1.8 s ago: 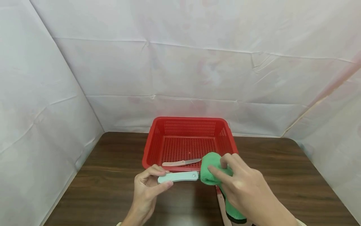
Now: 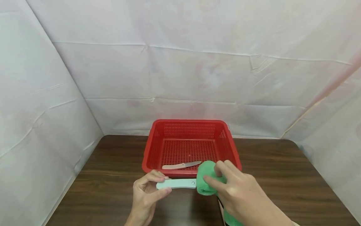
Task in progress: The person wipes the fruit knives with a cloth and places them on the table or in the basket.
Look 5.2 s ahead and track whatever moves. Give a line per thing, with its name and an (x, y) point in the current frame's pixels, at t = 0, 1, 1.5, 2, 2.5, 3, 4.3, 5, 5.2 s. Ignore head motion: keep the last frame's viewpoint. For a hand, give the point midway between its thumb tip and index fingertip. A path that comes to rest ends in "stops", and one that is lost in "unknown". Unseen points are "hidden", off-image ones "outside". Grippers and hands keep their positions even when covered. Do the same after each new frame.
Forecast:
green cloth: (211, 181) (234, 188) (237, 191) (238, 191) (242, 188) (220, 182) (230, 188) (224, 180) (213, 183)
right hand: (210, 184) (235, 186) (239, 186) (240, 185) (243, 177) (219, 183) (228, 189) (223, 181) (213, 186)

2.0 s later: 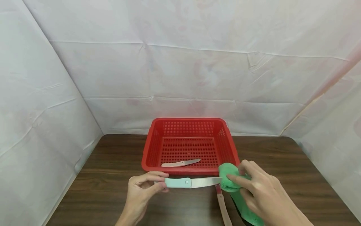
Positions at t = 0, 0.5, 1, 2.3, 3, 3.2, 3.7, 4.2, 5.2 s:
green cloth: (235, 187) (239, 184) (218, 178) (227, 184) (221, 176) (211, 179) (213, 181) (223, 182) (217, 178)
right hand: (237, 182) (240, 174) (216, 179) (225, 185) (220, 177) (210, 183) (213, 187) (221, 184) (217, 181)

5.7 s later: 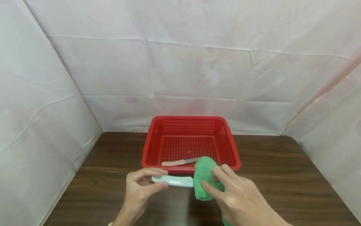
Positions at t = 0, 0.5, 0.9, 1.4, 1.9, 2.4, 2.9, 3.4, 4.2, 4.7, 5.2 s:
mint-handled fruit knife: (187, 181) (182, 182) (179, 181) (183, 183) (187, 183) (184, 181) (179, 179) (177, 175) (177, 157) (177, 148) (175, 147)
green cloth: (208, 182) (217, 184) (227, 183) (227, 178) (210, 182) (211, 183) (221, 183) (229, 182) (233, 184) stops
left hand: (163, 183) (157, 184) (155, 184) (159, 184) (164, 184) (160, 183) (154, 180) (152, 177) (157, 157) (161, 148) (165, 146)
right hand: (207, 191) (217, 192) (226, 186) (227, 181) (211, 188) (213, 191) (224, 189) (232, 185) (234, 184) stops

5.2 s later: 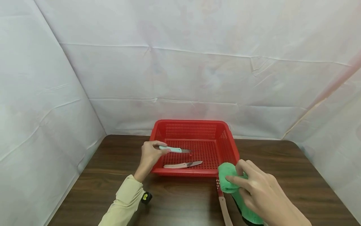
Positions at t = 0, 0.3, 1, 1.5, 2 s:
left hand: (167, 149) (171, 150) (171, 155) (171, 158) unknown

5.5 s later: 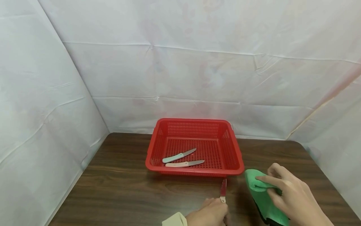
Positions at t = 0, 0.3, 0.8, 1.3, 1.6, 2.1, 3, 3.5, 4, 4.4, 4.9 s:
green cloth: (263, 196) (263, 196) (265, 198) (267, 199) (268, 199) (272, 194) (247, 186) (218, 186) (226, 188) (239, 190) (234, 183)
pale pink-handled fruit knife: (223, 202) (220, 200) (218, 203) (219, 201) (220, 197) (221, 187) (201, 182) (196, 182) (195, 183) (189, 178) (192, 181)
left hand: outside (216, 219) (203, 205) (207, 201) (208, 195) (203, 187) (176, 183) (173, 184) (169, 185) (164, 183) (166, 185)
right hand: (266, 186) (267, 186) (269, 188) (271, 189) (272, 189) (278, 185) (252, 176) (219, 188) (227, 190) (241, 187) (233, 180)

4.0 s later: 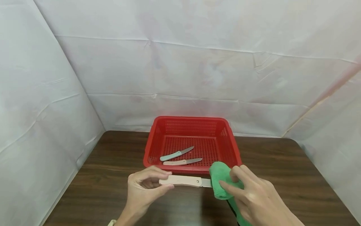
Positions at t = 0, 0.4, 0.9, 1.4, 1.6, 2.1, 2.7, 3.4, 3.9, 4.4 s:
green cloth: (226, 186) (239, 188) (235, 181) (214, 184) (216, 185) (232, 187) (232, 182) (212, 183) (221, 186) (233, 185)
pale pink-handled fruit knife: (195, 181) (189, 177) (192, 180) (192, 180) (191, 180) (186, 178) (188, 179) (192, 179) (186, 178) (186, 177)
left hand: (168, 184) (163, 182) (165, 185) (166, 184) (165, 184) (159, 184) (161, 184) (166, 184) (160, 183) (159, 183)
right hand: (227, 188) (242, 186) (234, 178) (214, 186) (217, 187) (233, 186) (234, 179) (211, 187) (220, 187) (234, 182)

